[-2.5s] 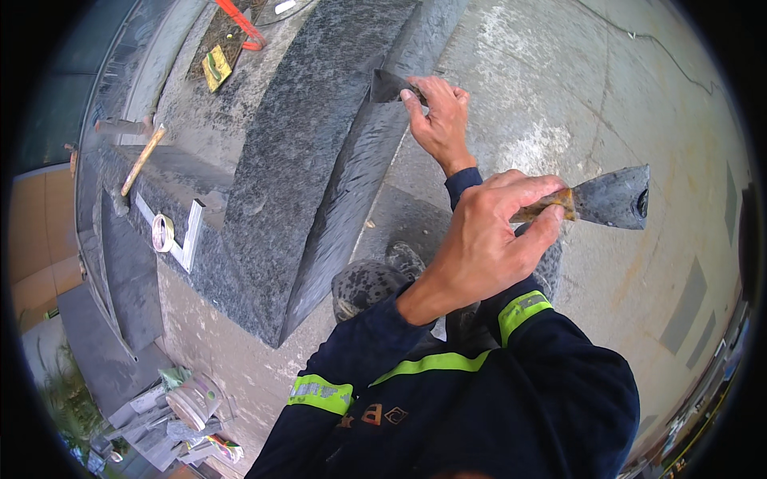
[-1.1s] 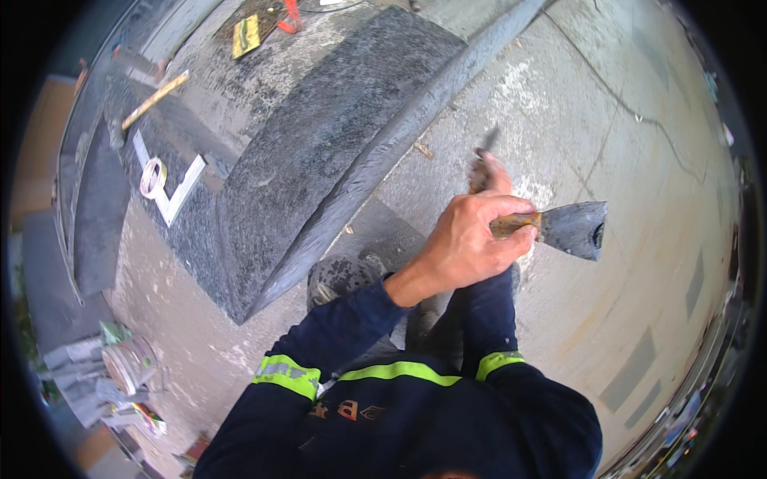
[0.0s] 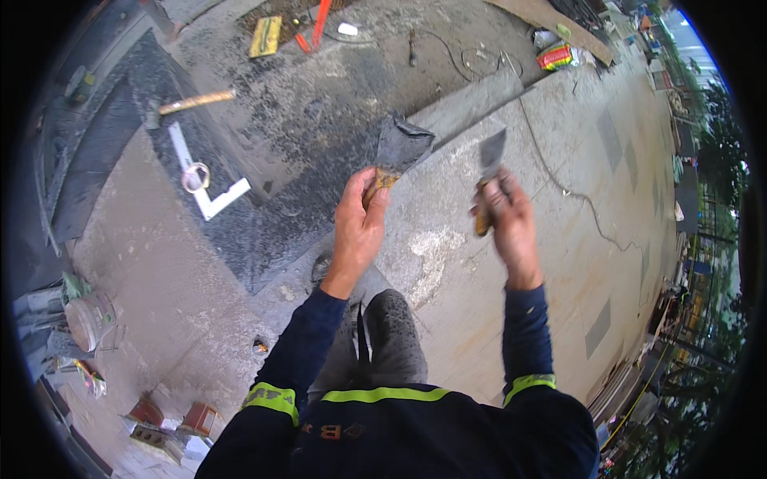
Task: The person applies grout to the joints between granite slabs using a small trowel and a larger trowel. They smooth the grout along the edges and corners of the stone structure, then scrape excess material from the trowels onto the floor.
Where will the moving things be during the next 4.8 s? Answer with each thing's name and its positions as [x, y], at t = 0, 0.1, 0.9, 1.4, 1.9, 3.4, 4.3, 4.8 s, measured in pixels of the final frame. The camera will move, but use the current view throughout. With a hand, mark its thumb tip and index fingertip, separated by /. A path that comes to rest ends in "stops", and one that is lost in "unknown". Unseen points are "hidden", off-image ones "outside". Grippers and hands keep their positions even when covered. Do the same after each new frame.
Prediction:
larger wide-bladed trowel with wooden handle: [393, 158] [400, 140] [538, 142] [586, 280] [513, 196] [498, 197] stops
small trowel with wooden handle: [489, 171] [476, 171] [652, 107] [596, 198] [433, 172] [409, 188] [397, 188] [390, 199]
left hand: [385, 187]/[375, 166] [393, 175]/[381, 152] [535, 199]/[513, 162] [582, 300]/[571, 289] [520, 212]/[509, 205] [508, 210]/[496, 206] stops
right hand: [489, 183]/[485, 169] [480, 186]/[476, 165] [671, 112]/[659, 92] [614, 168]/[603, 202] [438, 167]/[426, 166] [406, 187]/[398, 187] [396, 187]/[386, 186] [390, 196]/[381, 195]

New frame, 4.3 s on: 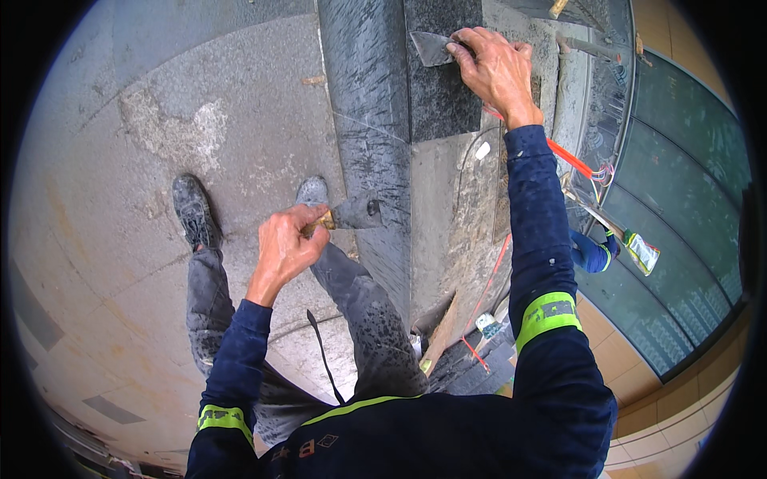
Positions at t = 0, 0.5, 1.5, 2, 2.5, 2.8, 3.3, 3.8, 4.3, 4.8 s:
larger wide-bladed trowel with wooden handle: [344, 216] [342, 210] [344, 200] [223, 437] hidden hidden hidden hidden hidden [610, 68]
small trowel with wooden handle: [443, 49] [445, 29] [464, 11] [622, 154] hidden hidden hidden hidden hidden hidden
rubber mallet with wooden handle: [560, 7] [560, 7] [560, 7] [560, 7] [560, 7] [560, 7] [560, 7] [560, 7] [560, 7] [560, 47]
roll of masking tape: outside outside outside outside outside outside outside outside [582, 13] outside
right hand: [453, 47]/[456, 38] [458, 29]/[461, 22] [472, 14]/[478, 11] [662, 161]/[644, 125] unknown

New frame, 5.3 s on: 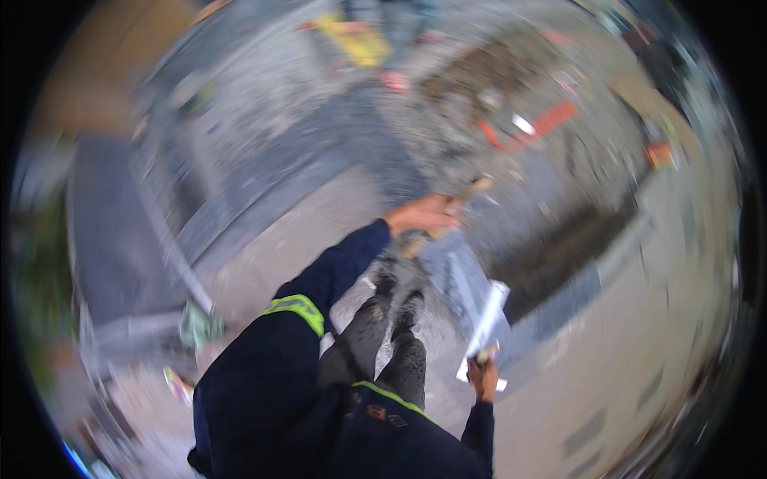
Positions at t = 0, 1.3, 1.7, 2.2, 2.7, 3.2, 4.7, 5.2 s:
larger wide-bladed trowel with wooden handle: hidden [120, 300] [83, 247] [84, 149] [122, 96] [113, 89] [146, 81] [134, 92]
small trowel with wooden handle: hidden [118, 280] [87, 244] [90, 143] [127, 88] [117, 88] hidden [136, 88]
rubber mallet with wooden handle: [446, 216] [140, 286] [109, 243] [104, 150] [135, 91] [125, 88] [159, 73] [150, 77]
metal L-shaped square ruler: [484, 333] [156, 98] [179, 142] [192, 58] [173, 48] [177, 56] [164, 57] [164, 57]
roll of masking tape: [485, 354] [171, 98] [190, 132] [201, 53] [181, 36] [182, 46] stops
black and orange tape measure: hidden [185, 106] hidden hidden hidden hidden [166, 57] hidden
left hand: [454, 226]/[450, 212] [126, 280]/[124, 287] [95, 231]/[96, 242] [98, 137]/[95, 144] [132, 86]/[128, 92] [124, 81]/[122, 86] [153, 74]/[151, 77] [141, 83]/[140, 85]
right hand: [468, 358]/[476, 357] [169, 109]/[174, 102] [187, 140]/[194, 136] [199, 61]/[206, 57] [184, 41]/[186, 38] [184, 47]/[186, 47] [164, 59]/[164, 57] [149, 81]/[148, 81]

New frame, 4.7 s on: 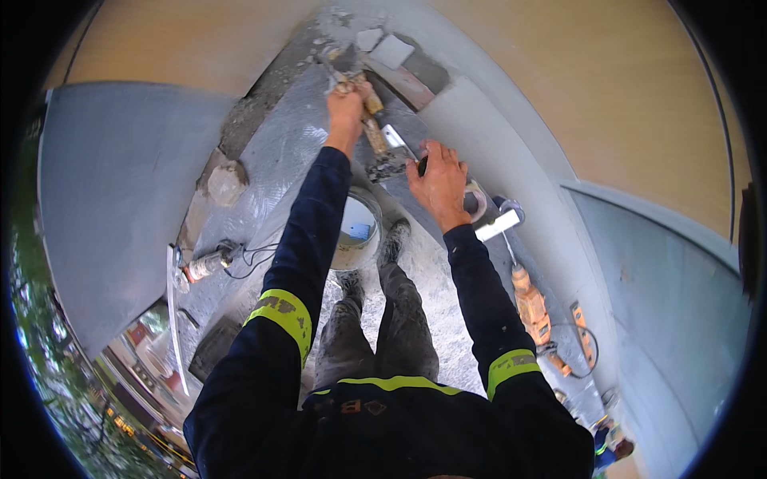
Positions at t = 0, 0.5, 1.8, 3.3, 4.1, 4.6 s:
larger wide-bladed trowel with wooden handle: [334, 75] [238, 144] [166, 294] [366, 82] [315, 55] [249, 79]
small trowel with wooden handle: hidden [258, 125] hidden [421, 21] [388, 15] [351, 43]
rubber mallet with wooden handle: [372, 126] [353, 89] stops
black and orange tape measure: [423, 165] hidden [301, 117] stops
left hand: [372, 85]/[355, 91] [283, 137]/[266, 152] [183, 322]/[182, 296] [354, 85]/[357, 85] [310, 62]/[308, 69] [266, 82]/[260, 89]
right hand: [415, 163]/[428, 149] [319, 134]/[319, 120] unknown

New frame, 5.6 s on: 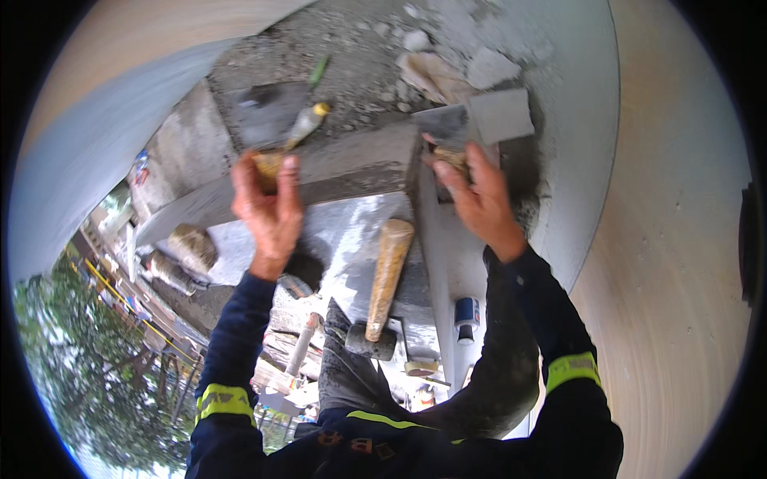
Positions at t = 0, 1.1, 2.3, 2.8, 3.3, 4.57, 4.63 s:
larger wide-bladed trowel with wooden handle: [270, 129] [282, 123] [288, 129] [294, 127] [299, 128] [286, 128] [286, 127]
small trowel with wooden handle: [445, 140] [484, 143] [457, 135] [452, 106] hidden [429, 138] [429, 138]
left hand: [284, 155]/[263, 149] [283, 153]/[273, 140] [291, 160]/[276, 146] [296, 160]/[281, 146] [301, 160]/[281, 147] [287, 159]/[273, 149] [287, 159]/[273, 149]
right hand: [432, 165]/[436, 139] [473, 150]/[464, 123] [461, 141]/[444, 128] [468, 117]/[449, 113] [433, 101]/[436, 106] [441, 150]/[437, 133] [439, 152]/[435, 135]

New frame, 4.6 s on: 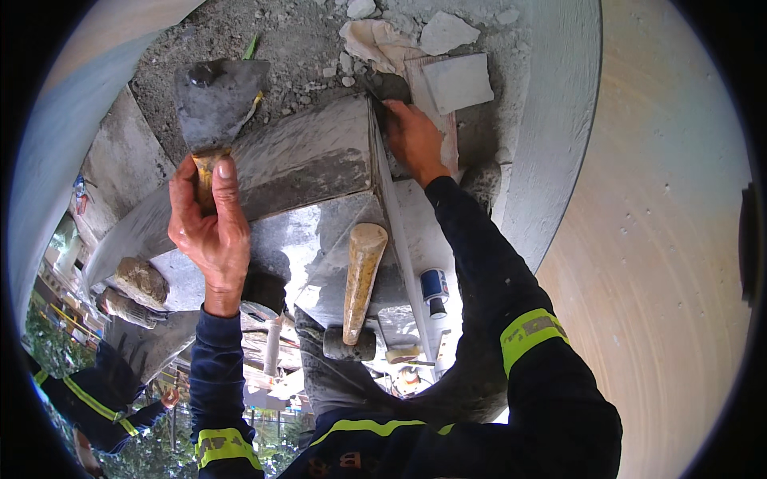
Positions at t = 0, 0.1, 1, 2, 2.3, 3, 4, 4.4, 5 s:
larger wide-bladed trowel with wooden handle: [215, 123] [215, 123] [248, 106] [239, 113] [238, 113] [249, 111] [248, 111] [247, 111] [237, 110]
small trowel with wooden handle: [379, 109] [379, 109] [321, 58] [409, 111] [405, 116] hidden [400, 88] [408, 91] [389, 125]
left hand: [221, 163]/[203, 152] [221, 163]/[203, 152] [251, 148]/[228, 133] [235, 154]/[218, 136] [236, 154]/[217, 137] [247, 152]/[223, 136] [244, 155]/[221, 139] [242, 157]/[222, 140] [235, 152]/[213, 136]
right hand: [393, 121]/[387, 103] [391, 123]/[385, 106] [394, 105]/[341, 80] [413, 122]/[401, 104] [410, 130]/[398, 114] [389, 63]/[379, 67] [416, 94]/[389, 86] [411, 103]/[395, 84] [389, 135]/[383, 111]

